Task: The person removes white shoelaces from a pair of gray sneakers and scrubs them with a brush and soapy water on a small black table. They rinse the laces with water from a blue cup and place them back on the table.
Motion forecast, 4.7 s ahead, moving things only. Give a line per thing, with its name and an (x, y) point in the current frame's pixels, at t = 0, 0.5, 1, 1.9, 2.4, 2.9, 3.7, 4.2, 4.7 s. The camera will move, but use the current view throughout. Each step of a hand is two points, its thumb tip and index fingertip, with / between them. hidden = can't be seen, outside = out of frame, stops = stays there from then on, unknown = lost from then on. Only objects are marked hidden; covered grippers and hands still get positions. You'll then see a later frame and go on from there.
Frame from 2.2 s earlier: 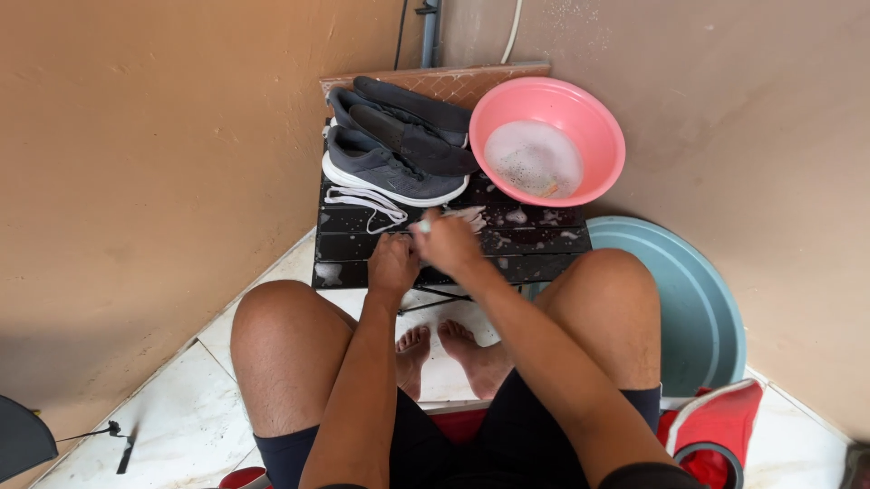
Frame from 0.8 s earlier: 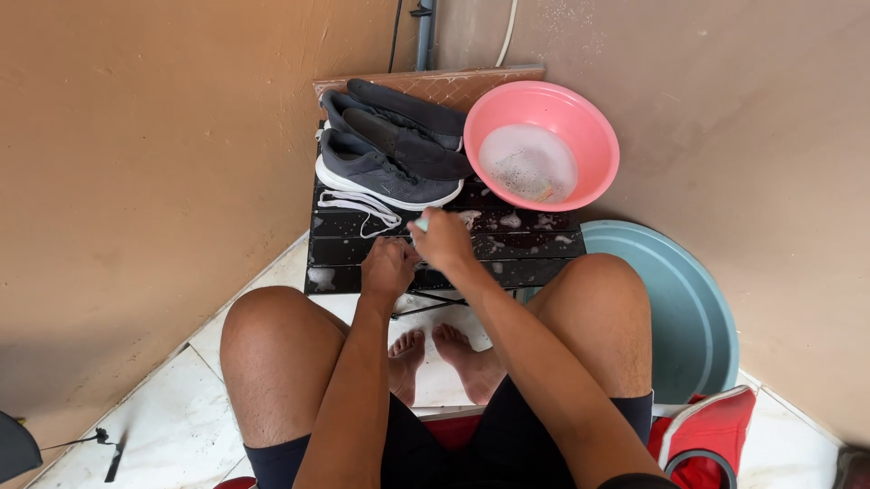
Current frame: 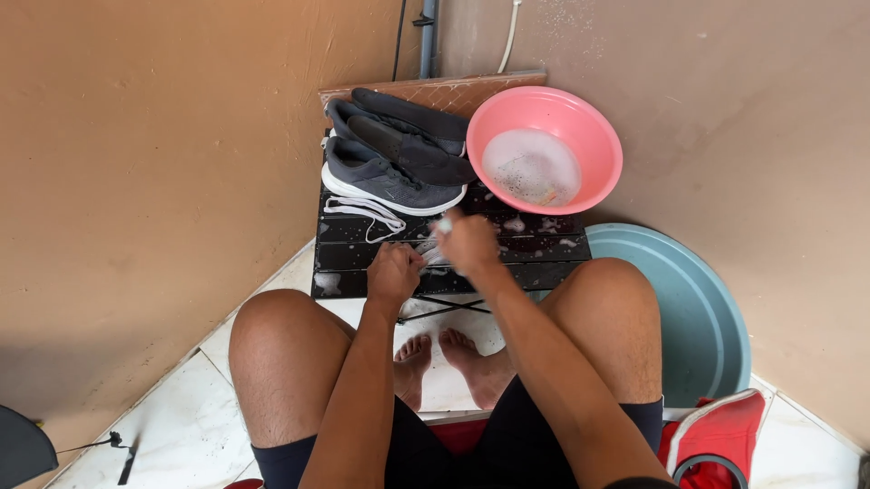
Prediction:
white shoelace: (431, 250) (465, 231) (450, 243) (448, 233) (439, 253) (442, 247) (434, 252) (445, 248) (448, 245)
mint green scrub brush: (444, 225) (418, 241) (485, 226) (511, 248) (511, 248) (500, 243) (452, 229) (472, 226) hidden
left hand: (422, 260)/(418, 264) (416, 260)/(411, 261) (424, 262)/(420, 266) (428, 246)/(431, 244) (424, 254)/(423, 241) (421, 250)/(412, 241) (423, 253)/(416, 257) (420, 249)/(414, 257) (429, 247)/(422, 247)
right hand: (438, 232)/(451, 223) (410, 243)/(421, 238) (486, 222)/(495, 223) (411, 267)/(439, 260) (457, 250)/(455, 235) (510, 225)/(518, 216) (440, 232)/(453, 227) (467, 226)/(478, 225) (474, 213)/(486, 213)

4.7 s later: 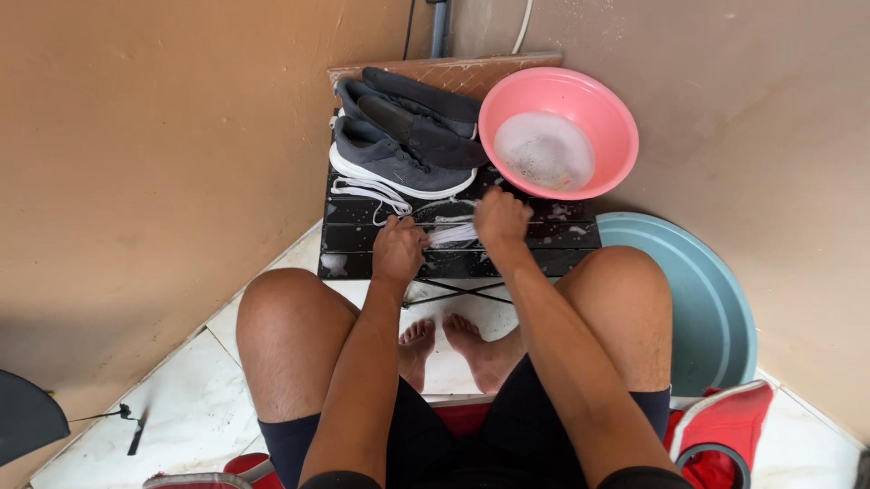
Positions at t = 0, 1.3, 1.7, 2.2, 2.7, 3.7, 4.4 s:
white shoelace: (451, 235) (457, 235) (447, 238) (446, 238) (440, 240) (435, 242) (448, 234)
mint green scrub brush: hidden hidden (468, 212) (465, 217) (452, 219) (443, 220) (473, 214)
right hand: (479, 203)/(491, 204) (499, 208)/(504, 211) (466, 213)/(475, 211) (461, 219)/(471, 220) (443, 220)/(455, 215) (435, 221)/(444, 218) (476, 217)/(484, 211)

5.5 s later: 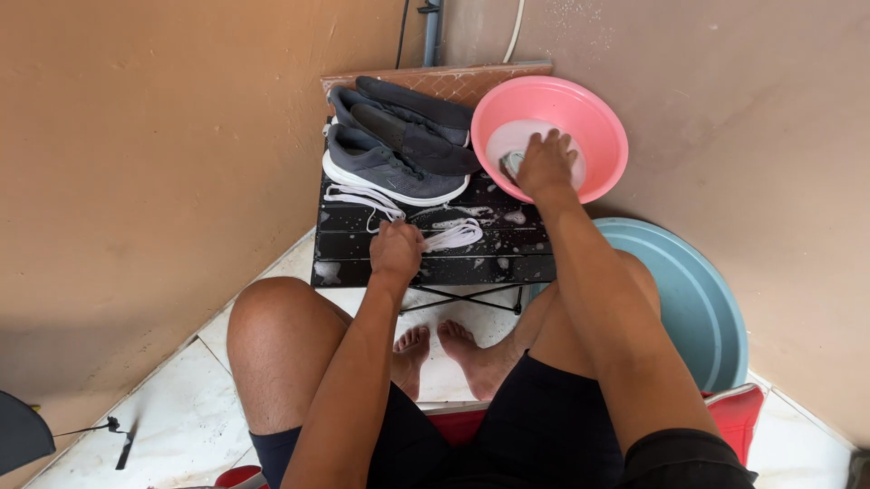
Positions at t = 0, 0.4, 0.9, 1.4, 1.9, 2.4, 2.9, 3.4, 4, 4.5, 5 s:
white shoelace: (453, 236) (417, 250) (417, 250) (433, 229) (450, 225) (441, 234) (441, 234) (441, 234) (441, 234) (456, 226) (434, 231)
white shoelace: (366, 200) (366, 200) (378, 193) (428, 221) (452, 221) (442, 231) (442, 231) (442, 231) (442, 231) (456, 223) (434, 228)
blue plastic cup: hidden hidden hidden hidden hidden (639, 303) (609, 322) (610, 286) (625, 265) (621, 187) (510, 166)
left hand: (425, 243)/(418, 247) (381, 196)/(382, 187) (373, 217)/(378, 194) (414, 226)/(403, 226) (446, 236)/(442, 221) (584, 253)/(594, 243) (620, 266)/(603, 265) (618, 258)/(602, 259) (618, 224)/(621, 230) (466, 239)/(455, 219) (456, 231)/(449, 223)
right hand: (521, 163)/(538, 145) (415, 225)/(422, 214) (389, 215)/(393, 207) (450, 213)/(446, 210) (454, 230)/(454, 203) (666, 265)/(650, 275) (613, 323)/(616, 329) (613, 296)/(635, 286) (638, 278)/(640, 264) (633, 204)/(634, 178) (524, 180)/(514, 152)

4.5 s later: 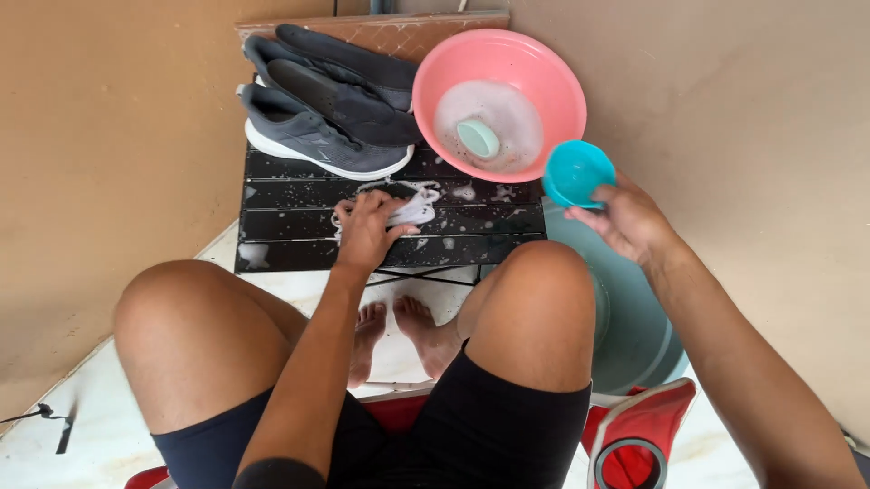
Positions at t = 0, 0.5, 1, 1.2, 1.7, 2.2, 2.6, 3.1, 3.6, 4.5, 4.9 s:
white shoelace: (405, 212) (385, 215) (385, 188) (397, 170) (404, 183) (401, 169) (408, 178) (403, 162) (399, 161) (415, 166) (473, 204)
white shoelace: (405, 209) (385, 212) (385, 185) (397, 167) (404, 180) (401, 166) (408, 175) (403, 160) (399, 159) (415, 164) (473, 202)
blue plastic cup: (579, 175) (455, 153) (449, 140) (441, 128) (423, 124) (430, 118) (428, 107) (419, 102) (411, 106) (397, 120) (492, 151)
left hand: (415, 228)/(403, 205) (409, 215)/(401, 207) (403, 172)/(403, 180) (412, 169)/(422, 185) (412, 181)/(420, 194) (414, 175)/(421, 176) (407, 179)/(430, 179) (407, 171)/(417, 183) (403, 168)/(411, 186) (419, 172)/(435, 150) (477, 203)/(491, 199)
right hand: (591, 195)/(595, 164) (469, 169)/(461, 135) (469, 156)/(460, 121) (466, 140)/(454, 102) (454, 136)/(442, 90) (462, 125)/(453, 80) (459, 114)/(444, 76) (454, 112)/(434, 63) (451, 108)/(418, 58) (403, 152)/(391, 69) (507, 160)/(505, 145)

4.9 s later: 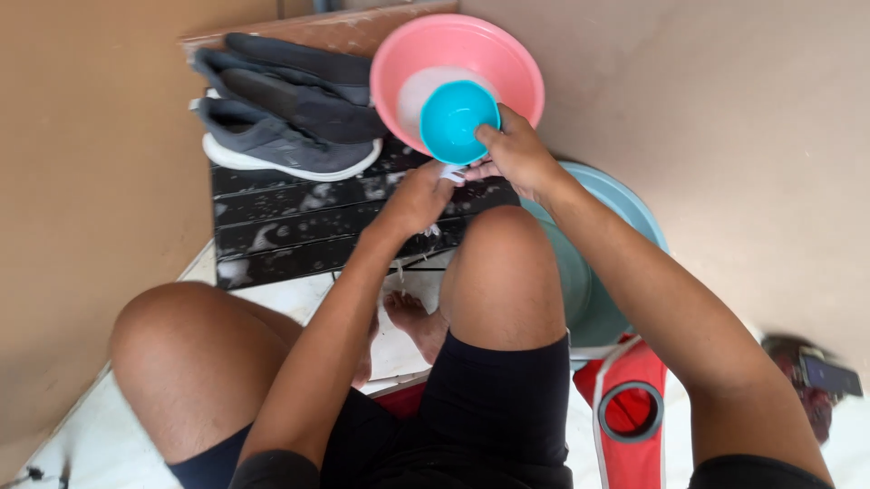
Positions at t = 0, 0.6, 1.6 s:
white shoelace: (449, 179) (478, 195) (340, 194)
white shoelace: (449, 178) (480, 193) (342, 190)
blue plastic cup: (459, 122) (553, 280) hidden
left hand: (452, 178)/(465, 172) (504, 186)/(493, 198) (372, 208)/(360, 201)
right hand: (475, 129)/(470, 116) (569, 289)/(564, 281) (353, 185)/(380, 198)

